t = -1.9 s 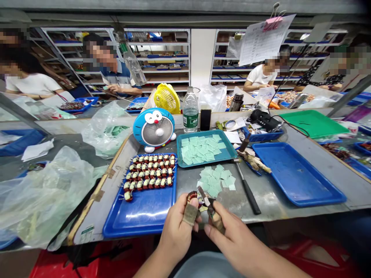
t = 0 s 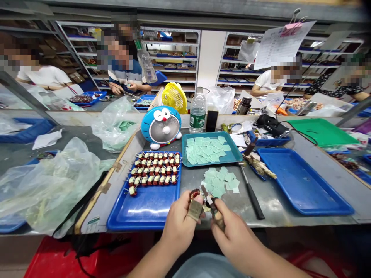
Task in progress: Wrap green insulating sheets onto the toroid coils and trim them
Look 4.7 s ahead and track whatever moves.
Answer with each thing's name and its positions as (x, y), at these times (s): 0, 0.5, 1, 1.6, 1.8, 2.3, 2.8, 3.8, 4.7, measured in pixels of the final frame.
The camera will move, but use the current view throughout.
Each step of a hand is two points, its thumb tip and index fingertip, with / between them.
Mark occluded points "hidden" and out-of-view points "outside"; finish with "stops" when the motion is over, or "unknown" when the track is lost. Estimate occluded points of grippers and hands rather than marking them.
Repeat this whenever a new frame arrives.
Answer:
copper-wound toroid coil: (197, 197) (188, 184) (186, 182) (210, 193) (209, 195) (207, 195) (211, 199) stops
metal pliers with wrapped handles: (213, 208) (230, 204) (230, 211) (229, 194) (230, 189) (234, 199) (222, 198) (276, 223) (262, 232)
small black-handled mallet: (249, 188) (249, 188) (249, 188) (249, 188) (249, 188) (249, 188) (249, 188) (268, 227) (249, 232)
left hand: (202, 198)/(203, 206) (184, 180)/(194, 186) (182, 178)/(194, 182) (209, 194)/(211, 188) (214, 203)/(211, 191) (202, 200)/(210, 193) (213, 206)/(214, 198) (216, 206)/(215, 195) (216, 205)/(215, 196)
right hand: (215, 223)/(210, 217) (223, 210)/(225, 208) (223, 221)/(226, 209) (217, 203)/(218, 185) (220, 198)/(217, 185) (227, 200)/(226, 196) (217, 205)/(214, 199) (262, 217)/(258, 218) (250, 235)/(243, 229)

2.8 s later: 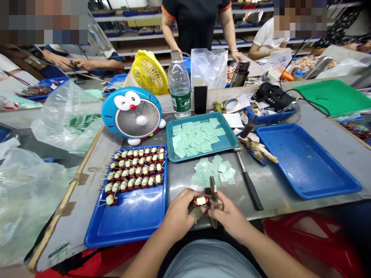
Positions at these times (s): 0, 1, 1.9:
metal pliers with wrapped handles: (214, 199) (276, 223) (260, 241)
small black-handled mallet: (246, 176) (266, 226) (245, 239)
right hand: (207, 210)/(205, 201) (261, 219)/(255, 215) (246, 248)/(238, 234)

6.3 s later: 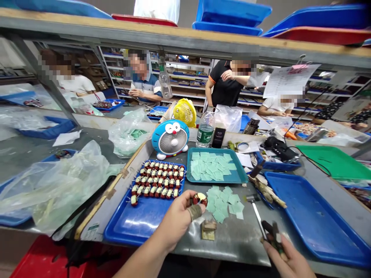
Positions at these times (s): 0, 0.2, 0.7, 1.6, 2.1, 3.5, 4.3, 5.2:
copper-wound toroid coil: (201, 200) (200, 201) (218, 204) (221, 233) (244, 240) (224, 264) (222, 259) (225, 263)
metal pliers with wrapped handles: (277, 240) (273, 228) (239, 221) (275, 233) (296, 250) outside outside (286, 266)
small black-handled mallet: (265, 239) (269, 237) (287, 237) (276, 235) (297, 263) outside (255, 270) (280, 264)
left hand: (207, 207)/(204, 201) (206, 207)/(202, 202) (222, 207)/(225, 202) (223, 231)/(224, 228) (250, 243)/(247, 235) (226, 268)/(222, 259) (225, 269)/(220, 258) (228, 271)/(224, 260)
right hand: (266, 244)/(262, 234) (266, 232)/(269, 230) (220, 220)/(222, 206) (266, 234)/(267, 235) (286, 253)/(279, 247) outside outside (284, 272)/(278, 269)

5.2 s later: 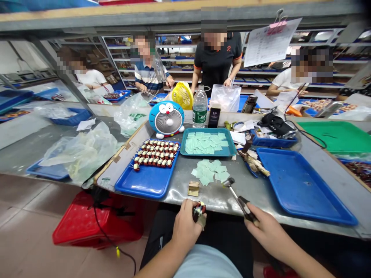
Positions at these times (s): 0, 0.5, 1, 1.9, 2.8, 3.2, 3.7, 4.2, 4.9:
copper-wound toroid coil: (199, 209) (210, 190) (221, 185) (203, 178) (205, 171) (202, 172) (208, 170) (200, 167) (196, 171)
metal pliers with wrapped handles: (249, 213) (240, 202) (238, 198) (217, 187) (218, 185) (216, 184) (220, 174) (214, 171) (209, 174)
small black-handled mallet: (245, 212) (252, 206) stops
left hand: (201, 214)/(199, 207) (212, 201)/(201, 186) (220, 197)/(207, 183) (200, 187)/(202, 171) (201, 164)/(204, 159) (199, 165)/(202, 160) (203, 178)/(204, 162) (195, 172)/(198, 159) (192, 177)/(193, 162)
right hand: (247, 217)/(242, 215) (228, 206)/(223, 194) (221, 194)/(220, 183) (209, 180)/(207, 177) (205, 180)/(211, 170) (203, 180)/(209, 170) (210, 174)/(211, 163) (203, 172)/(203, 162) (200, 175)/(200, 166)

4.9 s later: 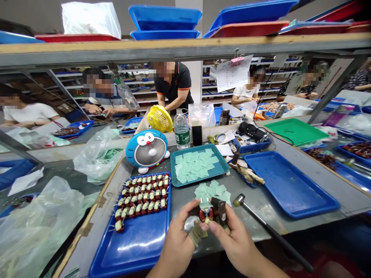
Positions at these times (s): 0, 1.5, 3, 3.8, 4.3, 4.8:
copper-wound toroid coil: (206, 214) (203, 227) (203, 226) (201, 223) (204, 202) (207, 210)
metal pliers with wrapped handles: (223, 214) (233, 222) (211, 229) (214, 220) (219, 210) (225, 220)
left hand: (204, 225)/(199, 202) (204, 234)/(202, 216) (204, 233)/(204, 220) (207, 232)/(204, 218) (198, 197)/(205, 200) (209, 220)/(210, 199)
right hand: (214, 221)/(209, 206) (224, 221)/(222, 223) (210, 227)/(206, 227) (212, 225)/(207, 217) (206, 209)/(205, 202) (212, 221)/(211, 206)

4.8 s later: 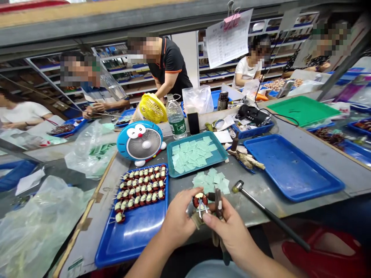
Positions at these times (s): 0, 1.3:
copper-wound toroid coil: (201, 202) (199, 170)
metal pliers with wrapped handles: (219, 212) (218, 183)
left hand: (203, 211)/(204, 191) (206, 180)/(201, 160)
right hand: (205, 214)/(205, 197) (203, 185)/(205, 168)

